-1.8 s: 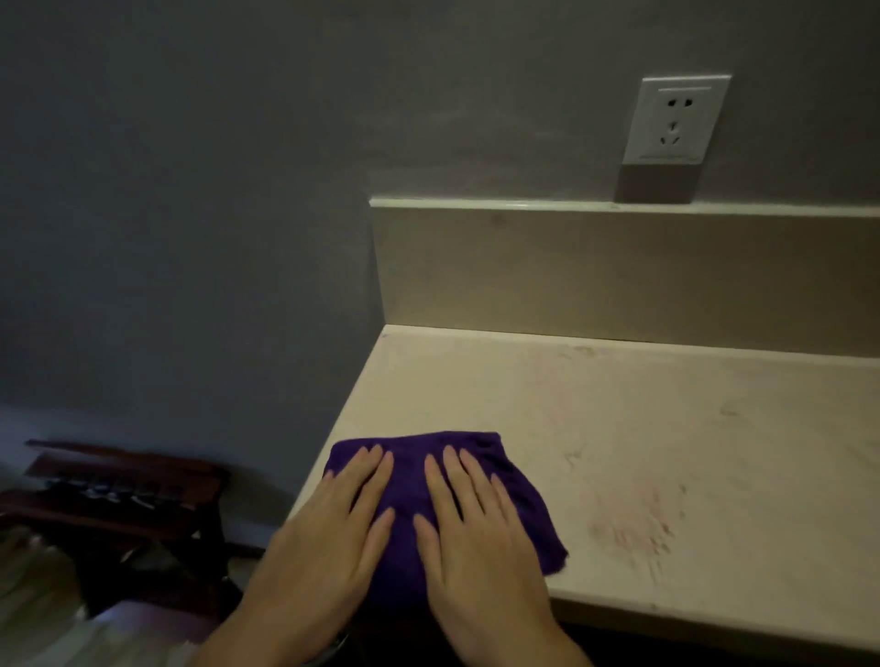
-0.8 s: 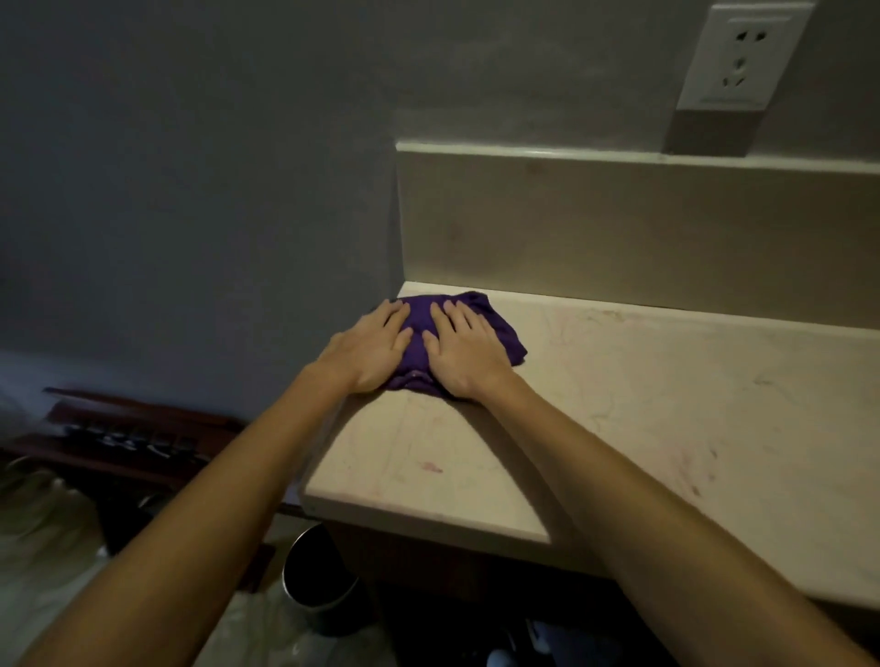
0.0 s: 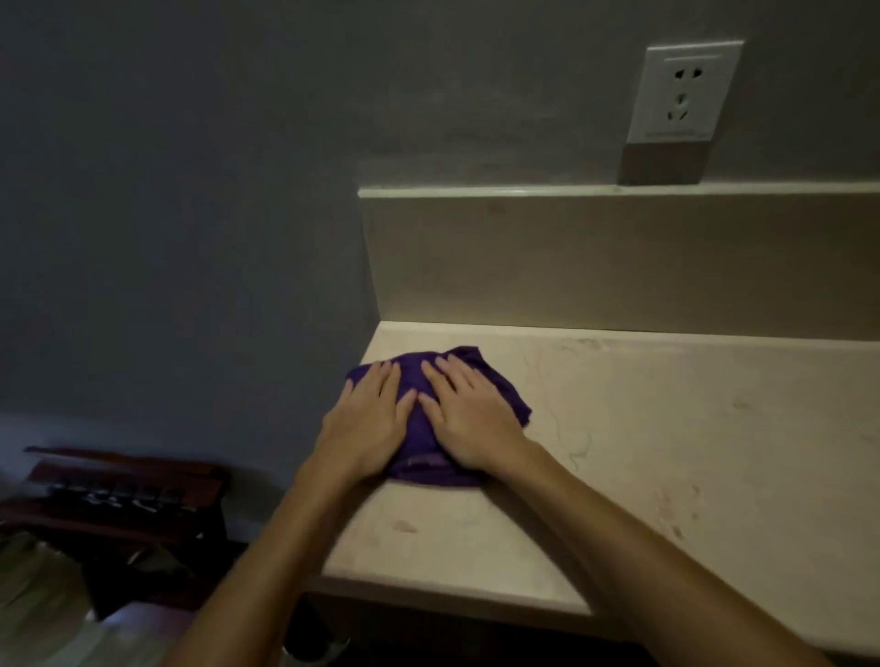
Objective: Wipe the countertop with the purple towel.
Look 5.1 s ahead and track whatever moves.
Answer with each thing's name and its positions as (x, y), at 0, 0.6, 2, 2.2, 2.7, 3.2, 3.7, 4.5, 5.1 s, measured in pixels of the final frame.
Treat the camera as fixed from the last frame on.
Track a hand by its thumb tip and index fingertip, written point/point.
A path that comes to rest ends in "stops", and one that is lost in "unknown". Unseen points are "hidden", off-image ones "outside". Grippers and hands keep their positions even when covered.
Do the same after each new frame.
purple towel: (429, 413) (469, 438) (673, 546) (691, 550) (642, 375) (826, 562) (792, 452) outside (879, 402)
left hand: (408, 387)/(392, 363) (448, 418)/(439, 381) (643, 539)/(615, 476) (651, 548)/(621, 495) (626, 349)/(604, 331) (784, 553)/(735, 495) (776, 416)/(738, 385) outside/(872, 524) (874, 372)/(827, 348)
right hand: (423, 391)/(429, 362) (464, 424)/(468, 383) (699, 550)/(665, 475) (713, 547)/(678, 476) (647, 353)/(644, 331) (864, 558)/(813, 480) (801, 419)/(779, 388) outside outside/(860, 346)

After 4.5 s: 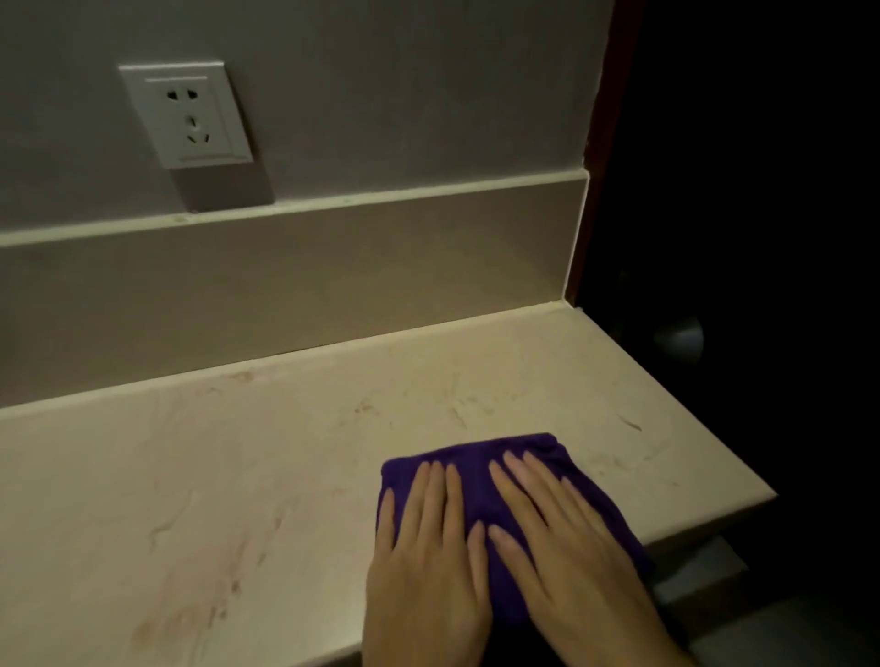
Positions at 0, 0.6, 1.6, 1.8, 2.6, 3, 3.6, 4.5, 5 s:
purple towel: (495, 520) (492, 367) (547, 378) (538, 345) (657, 469) (570, 362) (531, 361) (35, 466) outside
left hand: (465, 536)/(444, 492) (476, 345)/(458, 329) (530, 353)/(508, 335) (523, 329)/(500, 315) (645, 472)/(616, 435) (562, 337)/(545, 316) (505, 334)/(493, 322) outside outside
right hand: (496, 521)/(488, 480) (485, 340)/(481, 321) (542, 352)/(534, 328) (533, 323)/(526, 306) (684, 456)/(654, 409) (571, 336)/(569, 313) (531, 335)/(532, 314) (19, 442)/(45, 403) outside

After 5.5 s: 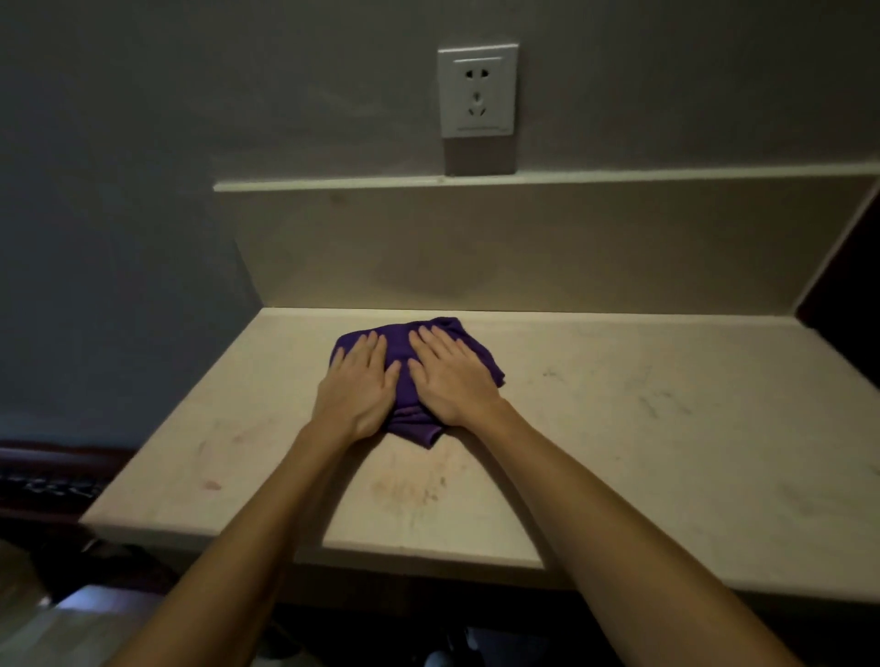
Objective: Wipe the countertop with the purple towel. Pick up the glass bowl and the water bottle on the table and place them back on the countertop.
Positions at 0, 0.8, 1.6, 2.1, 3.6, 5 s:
purple towel: (410, 377) (856, 438) (472, 409) (229, 442) outside hidden
left hand: (393, 359)/(381, 335) (856, 408)/(827, 371) (441, 384)/(445, 353) (177, 448)/(182, 417) outside/(844, 422) outside
right hand: (412, 358)/(415, 331) outside (483, 389)/(498, 351) (227, 428)/(250, 386) outside outside

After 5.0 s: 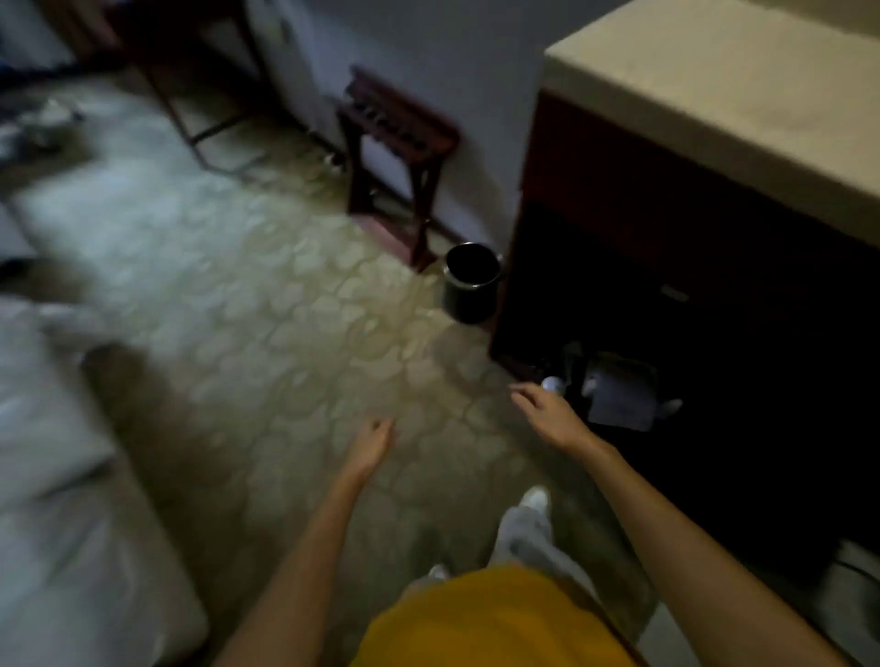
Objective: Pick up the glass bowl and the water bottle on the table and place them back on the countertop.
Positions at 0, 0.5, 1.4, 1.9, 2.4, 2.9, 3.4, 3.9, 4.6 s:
left hand: (395, 425)/(400, 440) (290, 486)/(306, 493) (74, 346)/(86, 350) (39, 242)/(57, 253) (45, 219)/(46, 217) outside/(5, 109) outside outside outside
right hand: (514, 399)/(510, 394) (496, 480)/(497, 493) (241, 290)/(250, 302) (201, 218)/(206, 230) (145, 141)/(150, 152) (139, 112)/(145, 123) (74, 45)/(76, 51) (79, 0)/(92, 9) outside

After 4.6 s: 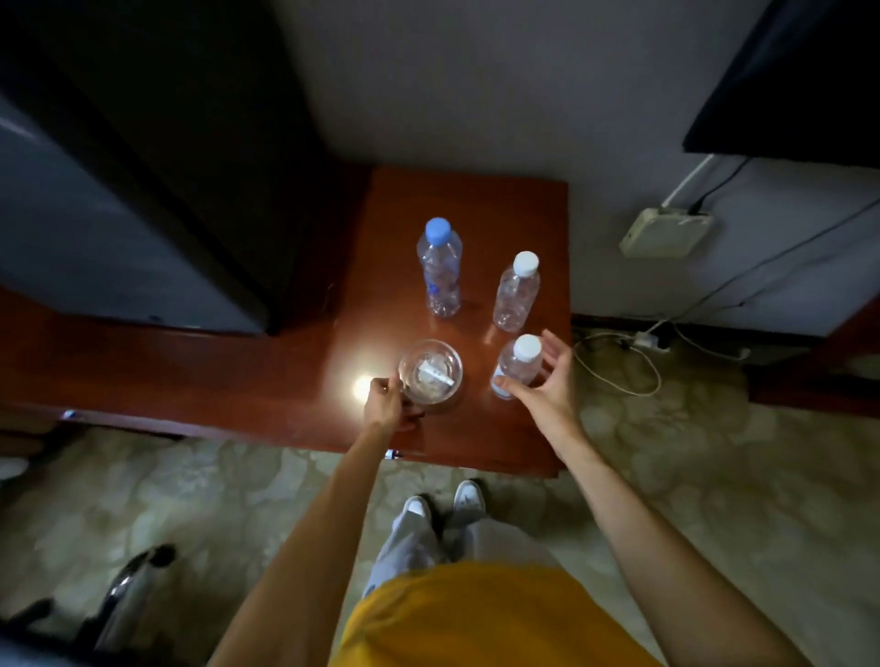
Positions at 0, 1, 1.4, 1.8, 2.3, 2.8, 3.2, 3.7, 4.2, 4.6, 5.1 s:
small glass bowl: (429, 373) (534, 400) (687, 495) outside outside outside outside outside outside outside outside
white-capped water bottle with label: (516, 369) (657, 467) (827, 621) outside outside outside outside outside outside hidden outside
left hand: (399, 371)/(401, 389) (513, 376)/(514, 383) (670, 458)/(669, 470) outside outside outside outside outside outside outside outside
right hand: (492, 384)/(540, 338) (628, 455)/(676, 451) (814, 595)/(853, 607) outside outside outside outside outside outside unknown

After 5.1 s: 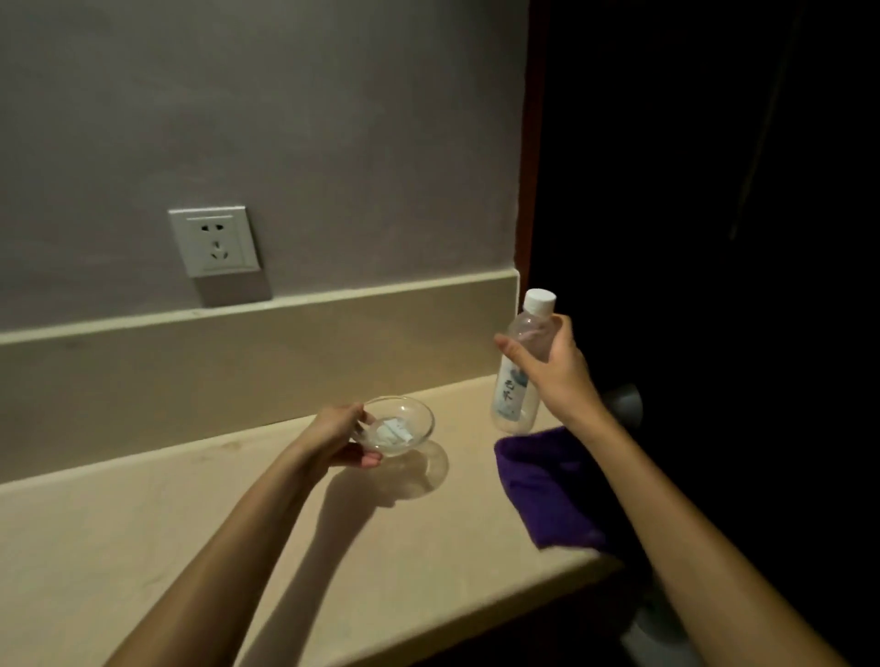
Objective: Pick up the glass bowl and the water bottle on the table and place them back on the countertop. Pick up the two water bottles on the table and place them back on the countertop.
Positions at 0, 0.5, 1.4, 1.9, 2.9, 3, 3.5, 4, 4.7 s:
small glass bowl: (393, 426) (383, 408) (384, 408) (390, 403) hidden hidden hidden hidden hidden
white-capped water bottle with label: (523, 364) (509, 340) (505, 339) (503, 340) hidden hidden hidden hidden hidden
right hand: (499, 337)/(530, 318) (481, 326)/(505, 310) (473, 340)/(517, 311) (488, 337)/(531, 314) outside outside outside unknown

